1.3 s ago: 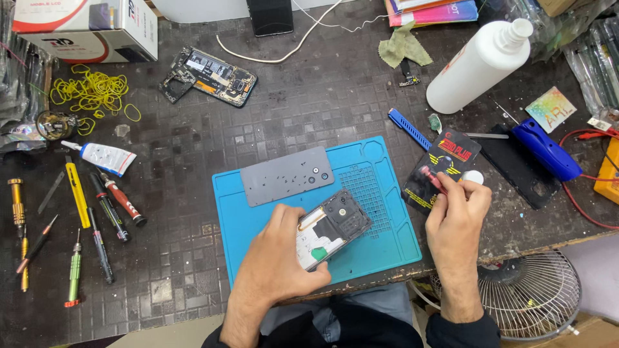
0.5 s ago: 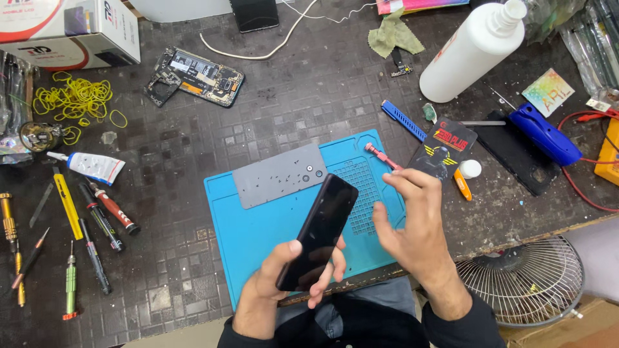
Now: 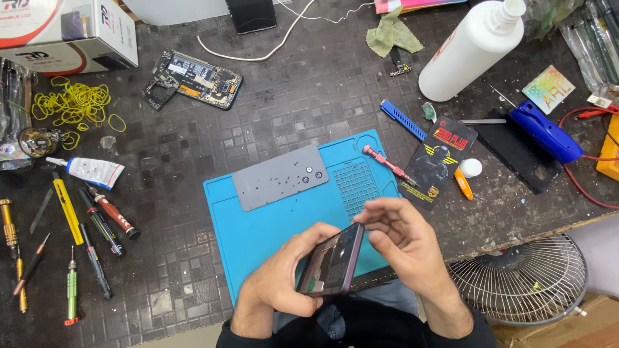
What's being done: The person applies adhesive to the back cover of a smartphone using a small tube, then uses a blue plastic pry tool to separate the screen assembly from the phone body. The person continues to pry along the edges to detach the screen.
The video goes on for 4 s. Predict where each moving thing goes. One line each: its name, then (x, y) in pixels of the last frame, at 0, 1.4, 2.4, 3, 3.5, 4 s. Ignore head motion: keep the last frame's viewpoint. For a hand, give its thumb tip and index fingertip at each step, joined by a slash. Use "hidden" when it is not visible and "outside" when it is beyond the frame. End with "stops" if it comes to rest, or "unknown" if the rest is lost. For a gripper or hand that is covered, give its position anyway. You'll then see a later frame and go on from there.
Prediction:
dark purple smartphone: (332, 261) (285, 238) (273, 248) (320, 230) (325, 244) (309, 257)
blue utility knife: (403, 121) (406, 122) (410, 149) (430, 196) (428, 252) (434, 267)
left hand: (316, 299)/(345, 243) (301, 245)/(276, 200) (309, 237)/(252, 227) (344, 248)/(311, 197) (344, 253)/(311, 211) (320, 270)/(319, 210)
right hand: (370, 233)/(368, 204) (412, 146)/(419, 124) (406, 156)/(401, 151) (405, 190)/(413, 186) (374, 236)/(393, 225) (356, 247)/(363, 233)

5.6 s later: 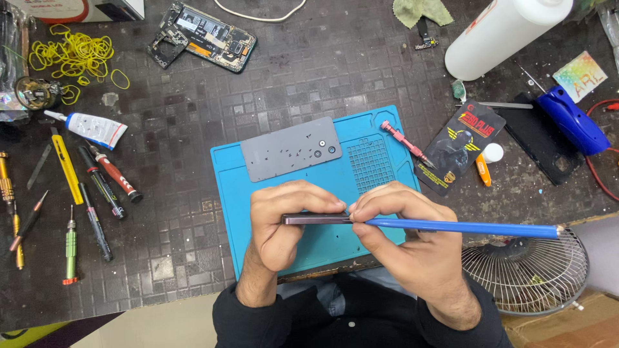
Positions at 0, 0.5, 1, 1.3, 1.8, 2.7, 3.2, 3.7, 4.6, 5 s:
dark purple smartphone: (317, 219) (316, 218) (314, 217) (318, 212) (322, 211) (299, 196) (293, 190) (292, 189) (286, 187) (274, 179)
blue utility knife: (459, 228) (459, 262) (440, 290) (409, 296) (377, 277) (482, 82) stops
left hand: (301, 228)/(334, 206) (301, 230)/(333, 205) (301, 229)/(334, 206) (300, 227)/(333, 201) (306, 239)/(339, 197) (347, 208)/(334, 149) (340, 198)/(345, 155) (326, 196)/(343, 152) (332, 191)/(335, 145) (319, 180)/(316, 130)
right hand: (357, 227)/(362, 218) (349, 226)/(359, 217) (341, 225)/(352, 220) (341, 221)/(350, 221) (346, 224)/(345, 222) (455, 142)/(415, 144) (352, 184)/(351, 183) (343, 177)/(353, 188) (340, 170)/(339, 175) (328, 147)/(325, 161)

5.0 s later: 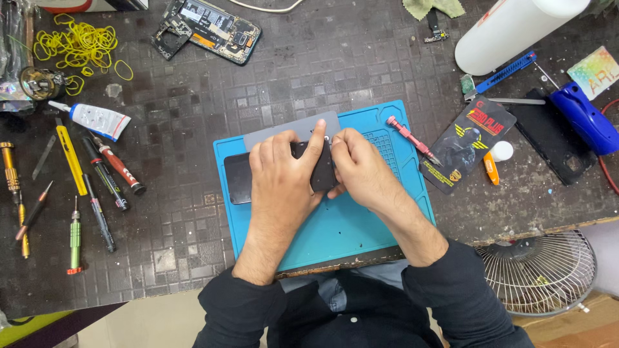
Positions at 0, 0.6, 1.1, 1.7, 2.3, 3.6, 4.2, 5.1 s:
dark purple smartphone: (280, 173) (270, 171) (293, 187) (322, 212) (337, 203) (318, 204) stops
left hand: (325, 175)/(324, 124) (323, 167)/(300, 118) (335, 178)/(302, 145) (364, 237)/(332, 182) (364, 212)/(367, 195) (314, 191)/(276, 160) (317, 190)/(277, 160) (320, 189)/(279, 159)
right hand: (335, 141)/(332, 155) (340, 130)/(344, 140) (332, 135)/(343, 143) (349, 192)/(360, 171) (359, 229)/(375, 217) (370, 234)/(368, 223) (370, 234)/(369, 223) (369, 233)/(373, 225)

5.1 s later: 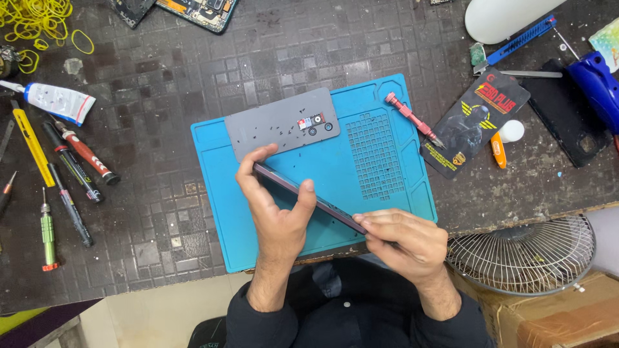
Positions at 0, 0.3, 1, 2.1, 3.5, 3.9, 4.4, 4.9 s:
dark purple smartphone: (311, 198) (311, 197) (321, 211) (335, 196) (306, 149) (345, 187) (284, 153) (285, 155)
left hand: (310, 183)/(263, 150) (309, 183)/(264, 150) (317, 197)/(274, 160) (331, 163)/(308, 136) (318, 138)/(272, 100) (359, 175)/(296, 114) (291, 140)/(255, 101) (290, 137)/(260, 104)
right hand: (364, 228)/(368, 222) (364, 224)/(369, 221) (361, 240)/(363, 221) (367, 267)/(374, 242) (350, 211)/(355, 195) (365, 181)/(367, 171) (332, 219)/(339, 201) (329, 219)/(336, 212)

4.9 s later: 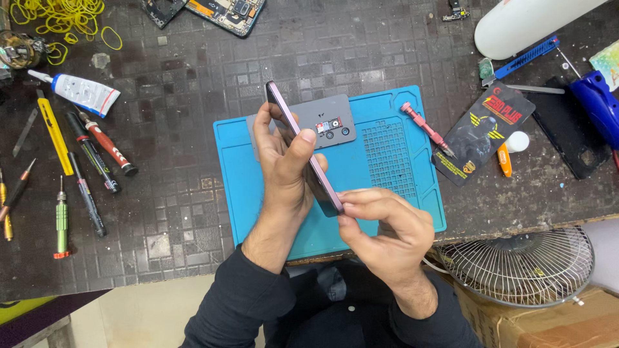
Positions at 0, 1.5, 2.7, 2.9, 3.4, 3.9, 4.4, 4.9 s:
dark purple smartphone: (303, 150) (302, 148) (349, 171) (372, 198) (373, 190) (362, 184) (366, 184) (366, 182)
left hand: (309, 133)/(279, 102) (313, 132)/(273, 102) (329, 132)/(350, 133) (346, 143)/(374, 168) (360, 152)/(383, 177) (352, 144)/(359, 144) (356, 146)/(357, 145) (361, 147)/(353, 143)
right hand: (342, 214)/(350, 207) (347, 200)/(355, 195) (352, 211)/(371, 189) (374, 220)/(394, 198) (377, 232)/(396, 205) (395, 228)/(407, 203) (400, 227)/(410, 208) (397, 226)/(409, 199)

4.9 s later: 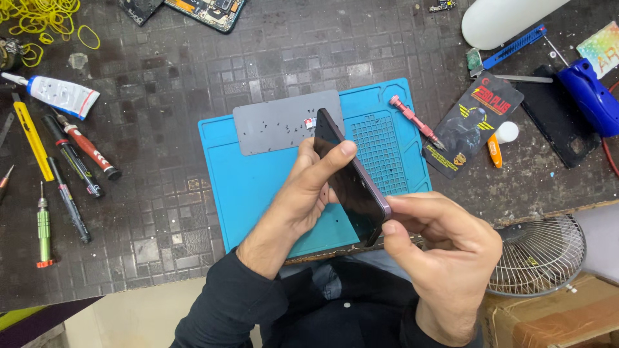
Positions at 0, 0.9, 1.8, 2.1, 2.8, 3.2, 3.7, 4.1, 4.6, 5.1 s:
dark purple smartphone: (352, 180) (352, 178) (342, 179) (344, 184) (372, 193) (373, 236) (367, 252) (343, 228) (310, 200) (311, 199)
left hand: (345, 144)/(338, 140) (345, 147)/(334, 135) (345, 161)/(332, 137) (350, 172)/(331, 136) (348, 171)/(347, 140) (365, 236)/(346, 185) (369, 262)/(370, 203) (345, 240)/(366, 201) (328, 220)/(351, 179) (331, 218)/(351, 178)
right hand: (384, 223)/(395, 196) (383, 223)/(395, 193) (371, 241)/(383, 226) (371, 245)/(387, 237) (383, 229)/(400, 204) (375, 239)/(388, 212) (379, 263)/(371, 220) (383, 235)/(372, 206) (365, 199)/(355, 187) (364, 199)/(355, 188)

